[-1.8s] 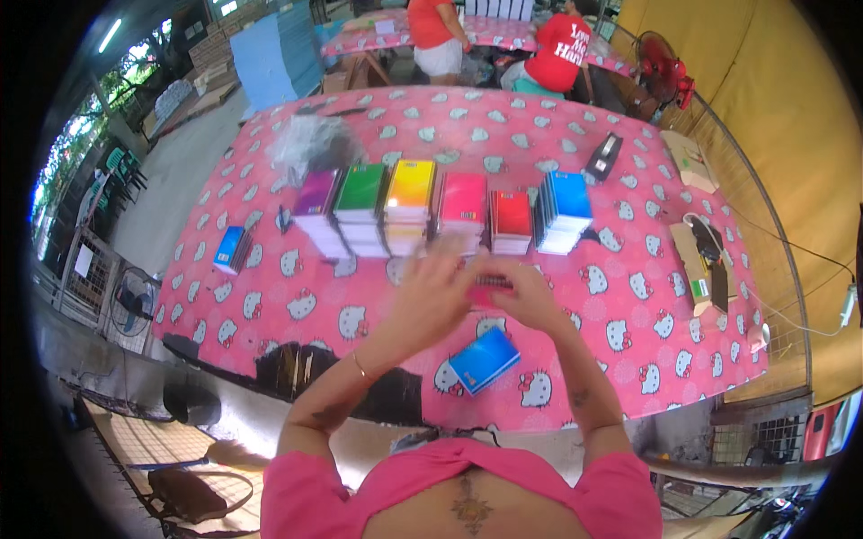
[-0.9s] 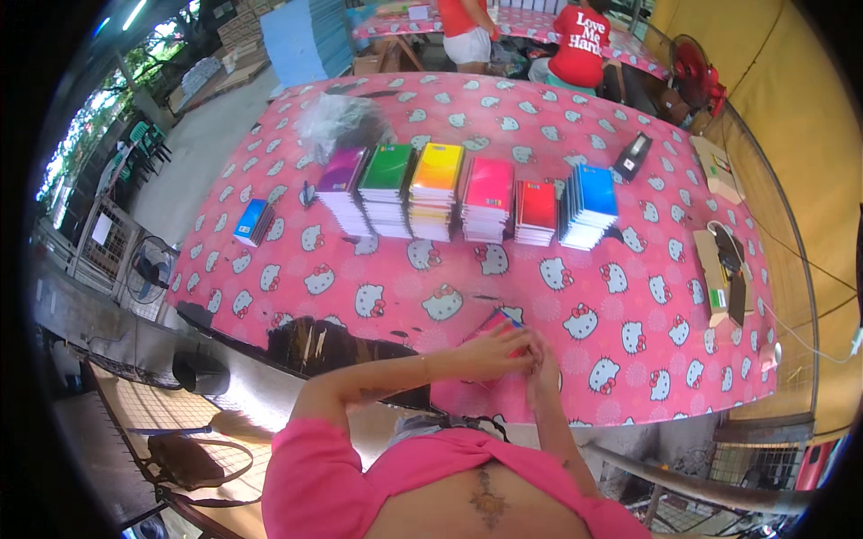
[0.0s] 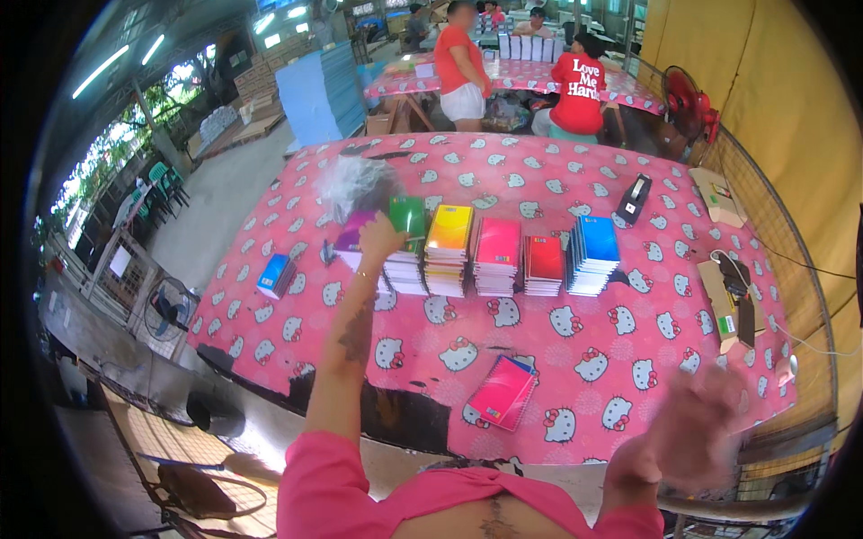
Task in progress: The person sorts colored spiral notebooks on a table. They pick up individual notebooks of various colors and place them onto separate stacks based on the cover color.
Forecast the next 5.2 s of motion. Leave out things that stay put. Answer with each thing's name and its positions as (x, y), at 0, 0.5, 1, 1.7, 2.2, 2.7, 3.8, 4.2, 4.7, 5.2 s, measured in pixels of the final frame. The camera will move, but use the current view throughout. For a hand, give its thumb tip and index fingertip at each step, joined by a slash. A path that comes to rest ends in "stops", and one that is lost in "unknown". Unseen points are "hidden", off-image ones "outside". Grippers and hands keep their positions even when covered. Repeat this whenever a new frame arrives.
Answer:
pair of green spiral notebooks: (406, 220) (497, 327) (499, 407) (502, 394) (502, 394) (502, 394) (502, 394) (502, 394) hidden hidden
pair of yellow spiral notebooks: (450, 226) (450, 226) (450, 226) (450, 226) (447, 229) (476, 246) (497, 403) (497, 403) (497, 403) (505, 432)
purple spiral notebook: (355, 232) (355, 232) (355, 232) (355, 232) (355, 232) (355, 232) (355, 237) (521, 306) (504, 400) hidden
purple spiral notebook: hidden hidden hidden hidden hidden hidden hidden (363, 240) (378, 239) (498, 393)
left hand: (401, 235)/(381, 218) (471, 303)/(486, 281) (530, 386)/(532, 388) (446, 236)/(434, 225) (439, 239)/(422, 233) (458, 246)/(454, 232) (341, 245)/(342, 234) (475, 316)/(495, 295) (366, 236)/(364, 224) (495, 373)/(483, 352)

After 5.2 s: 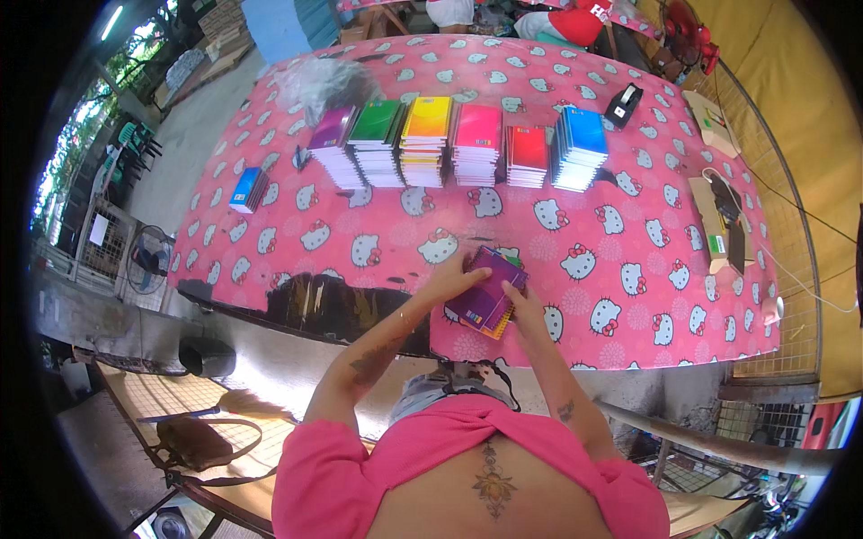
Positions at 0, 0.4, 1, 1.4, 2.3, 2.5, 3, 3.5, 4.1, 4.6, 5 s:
blue spiral notebook: hidden (462, 263) (398, 266) (333, 241) (240, 202) (232, 178) stops
purple spiral notebook: (485, 287) (464, 295) (402, 300) hidden hidden hidden hidden hidden hidden hidden hidden
blue spiral notebook: (585, 131) (585, 131) (585, 131) (585, 131) (585, 131) (585, 131) (585, 131) (585, 131) (596, 202) (536, 252) (536, 252)
red spiral notebook: (527, 147) (527, 147) (527, 147) (527, 147) (527, 147) (527, 147) (527, 147) (527, 147) (529, 146) (505, 277) (491, 255)
left hand: (483, 265)/(470, 242) (453, 308)/(445, 255) (397, 306)/(391, 264) (419, 302)/(408, 240) (228, 202)/(236, 199) (222, 179)/(232, 181) (218, 184)/(219, 183) (398, 218)/(392, 185) (528, 185)/(536, 166) (517, 241)/(508, 235) (420, 139)/(429, 123)
right hand: (506, 282)/(507, 277) (460, 309)/(481, 266) (393, 306)/(418, 271) (402, 301)/(422, 263) (264, 199)/(271, 197) (246, 178)/(254, 177) (275, 182)/(288, 184) (544, 161)/(553, 149) (598, 239)/(608, 224) (515, 164)/(525, 157) (505, 137)/(512, 136)

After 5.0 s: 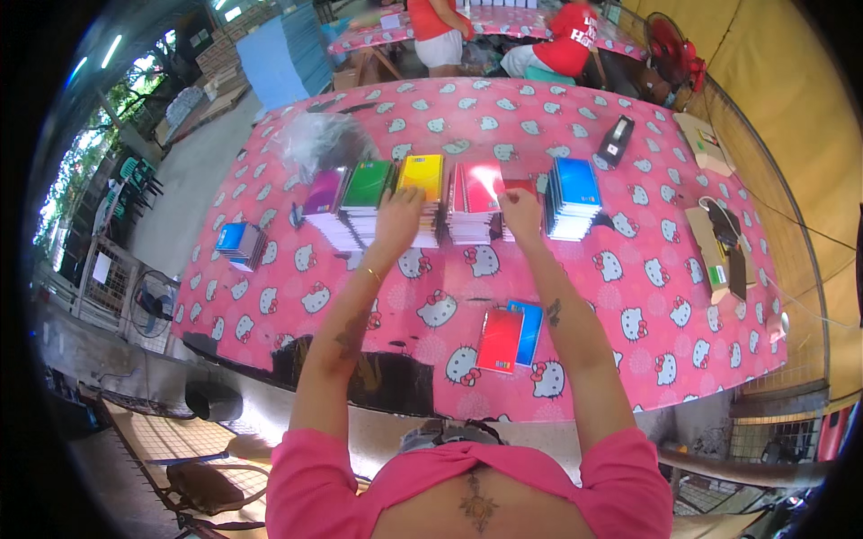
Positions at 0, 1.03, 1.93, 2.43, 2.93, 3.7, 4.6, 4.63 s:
pink spiral notebook: (481, 187) hidden (524, 309) hidden hidden hidden hidden hidden
yellow spiral notebook: (419, 177) (486, 353) stops
green spiral notebook: (365, 185) (364, 183) (516, 345) hidden hidden hidden hidden hidden
green spiral notebook: hidden hidden (386, 191) (513, 345) stops
yellow spiral notebook: hidden (411, 177) (411, 177) (411, 177) (400, 164) (446, 213) (513, 332) (516, 331)
pink spiral notebook: hidden (469, 185) (469, 185) (469, 185) (496, 181) (466, 194) (480, 189) (483, 189)
left hand: (415, 202)/(423, 185) (370, 216)/(373, 193) (391, 226)/(400, 201) (420, 208)/(423, 185) (402, 176)/(407, 162) (412, 236)/(416, 213) (495, 366)/(509, 353) (496, 367)/(510, 354)
right hand: (500, 193)/(508, 191) (403, 208)/(407, 193) (546, 313)/(572, 292) (488, 197)/(506, 182) (518, 187)/(526, 167) (528, 267)/(527, 253) (488, 198)/(502, 184) (489, 193)/(504, 180)

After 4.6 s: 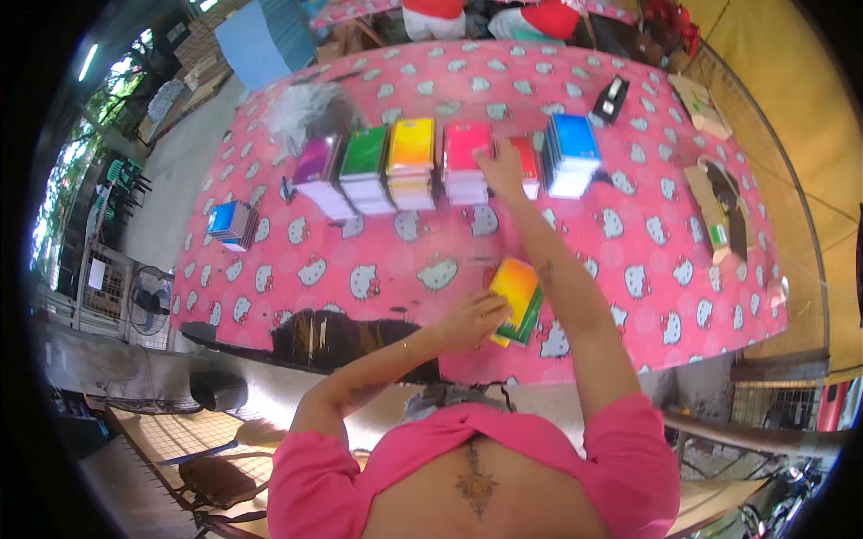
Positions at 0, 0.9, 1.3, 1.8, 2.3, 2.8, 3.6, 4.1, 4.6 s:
yellow spiral notebook: (512, 291) (452, 228) (471, 301) (510, 297) (511, 298) (503, 312) (489, 334) hidden hidden
pink spiral notebook: (468, 146) (555, 285) (526, 300) (537, 296) (537, 296) hidden hidden hidden hidden
purple spiral notebook: (314, 159) (314, 159) (314, 159) (314, 159) (308, 161) (519, 266) (510, 295) (502, 323) (502, 329)
left hand: (496, 330)/(509, 315) (427, 255)/(432, 248) (449, 264)/(454, 251) (494, 336)/(518, 317) (329, 170)/(317, 168) (523, 329)/(532, 304) (503, 290)/(493, 265) (500, 329)/(485, 283) (502, 335)/(488, 284)
right hand: (473, 152)/(488, 138) (557, 311)/(570, 274) (534, 312)/(545, 289) (523, 318)/(548, 287) (543, 308)/(557, 290) (530, 270)/(518, 262) (510, 281)/(519, 273) (492, 332)/(522, 289) (490, 337)/(525, 287)

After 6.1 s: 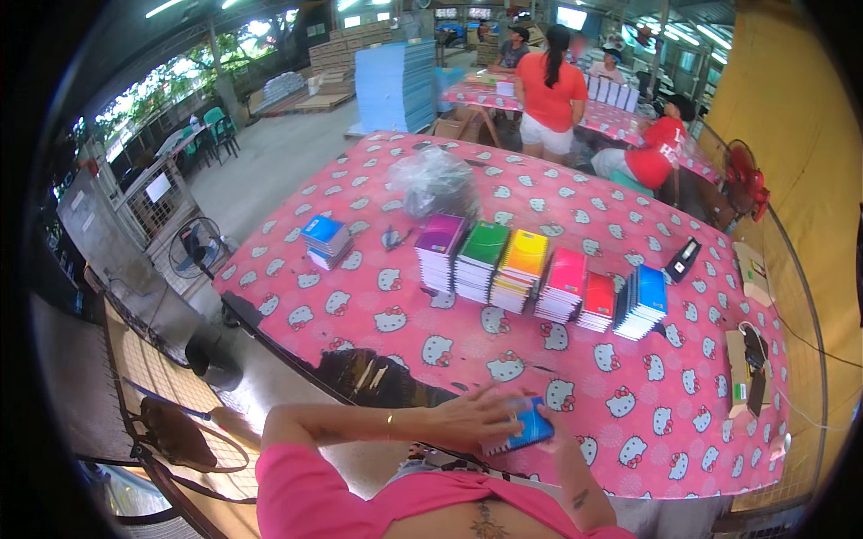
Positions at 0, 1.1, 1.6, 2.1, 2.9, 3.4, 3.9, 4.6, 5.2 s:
blue spiral notebook: (520, 426) (334, 218) (318, 217) stops
blue spiral notebook: (651, 288) (651, 288) (651, 288) (641, 308) (601, 413) (601, 413) (601, 413) (601, 413) hidden
pink spiral notebook: (566, 271) (566, 271) (566, 271) (570, 270) (594, 394) stops
green spiral notebook: (484, 243) (484, 243) (484, 243) (484, 243) (485, 241) (581, 316) (569, 406) (563, 401) (588, 406)
green spiral notebook: hidden hidden hidden hidden hidden (499, 243) (578, 320) (580, 392) (580, 392)
yellow spiral notebook: (525, 253) (525, 253) (525, 253) (525, 253) (525, 253) (525, 253) (525, 253) (525, 253) (548, 416)
left hand: (491, 452)/(519, 424) (319, 224)/(325, 230) (369, 239)/(351, 227) (549, 292)/(560, 281) (475, 266)/(478, 242) (498, 292)/(512, 265) (523, 311)/(530, 298) (540, 353)/(552, 338) (586, 389)/(571, 383)
right hand: (540, 407)/(521, 395) (454, 384)/(457, 375) (570, 353)/(586, 338) (641, 332)/(645, 322) (524, 286)/(527, 263) (583, 315)/(600, 290) (566, 406)/(586, 387) (591, 329)/(602, 317) (571, 423)/(578, 408)

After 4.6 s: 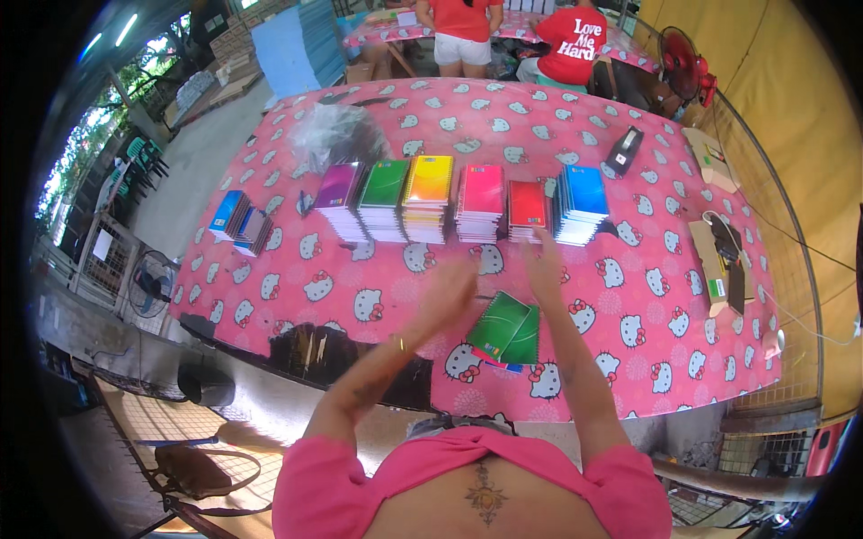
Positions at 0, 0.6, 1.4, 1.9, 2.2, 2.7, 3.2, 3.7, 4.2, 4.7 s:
green spiral notebook: (507, 330) (537, 332) (538, 338) (538, 338) (538, 338) (538, 338) (538, 338) (538, 338) (538, 338) hidden
yellow spiral notebook: (429, 179) (489, 352) (491, 356) (491, 356) (491, 356) (491, 356) (491, 356) (491, 356) (491, 356) hidden
purple spiral notebook: (337, 186) (337, 186) (337, 181) (507, 302) (526, 337) (504, 357) (523, 363) (523, 363) (523, 363) hidden
blue spiral notebook: (585, 190) (585, 190) (614, 201) (622, 289) (642, 299) (603, 327) (526, 333) (495, 344) (495, 344) (510, 312)
red spiral notebook: (526, 203) (526, 203) (526, 203) (526, 203) (526, 203) (526, 203) (526, 203) (533, 203) (521, 320) (519, 343)
purple spiral notebook: hidden hidden hidden (346, 188) (346, 188) (346, 188) (346, 188) (344, 183) (366, 179) (493, 337)
left hand: (470, 283)/(477, 264) (527, 313)/(512, 309) (339, 203)/(330, 180) (497, 287)/(508, 260) (506, 316)/(524, 293) (518, 305)/(502, 324) (508, 332)/(506, 314) (343, 190)/(321, 185) (349, 190)/(355, 177) (491, 312)/(483, 295)
right hand: (525, 244)/(537, 228) (528, 350)/(532, 332) (627, 226)/(629, 216) (650, 289)/(650, 282) (665, 302)/(665, 293) (625, 309)/(622, 302) (558, 283)/(557, 269) (530, 229)/(527, 213) (549, 311)/(557, 304) (535, 333)/(539, 327)

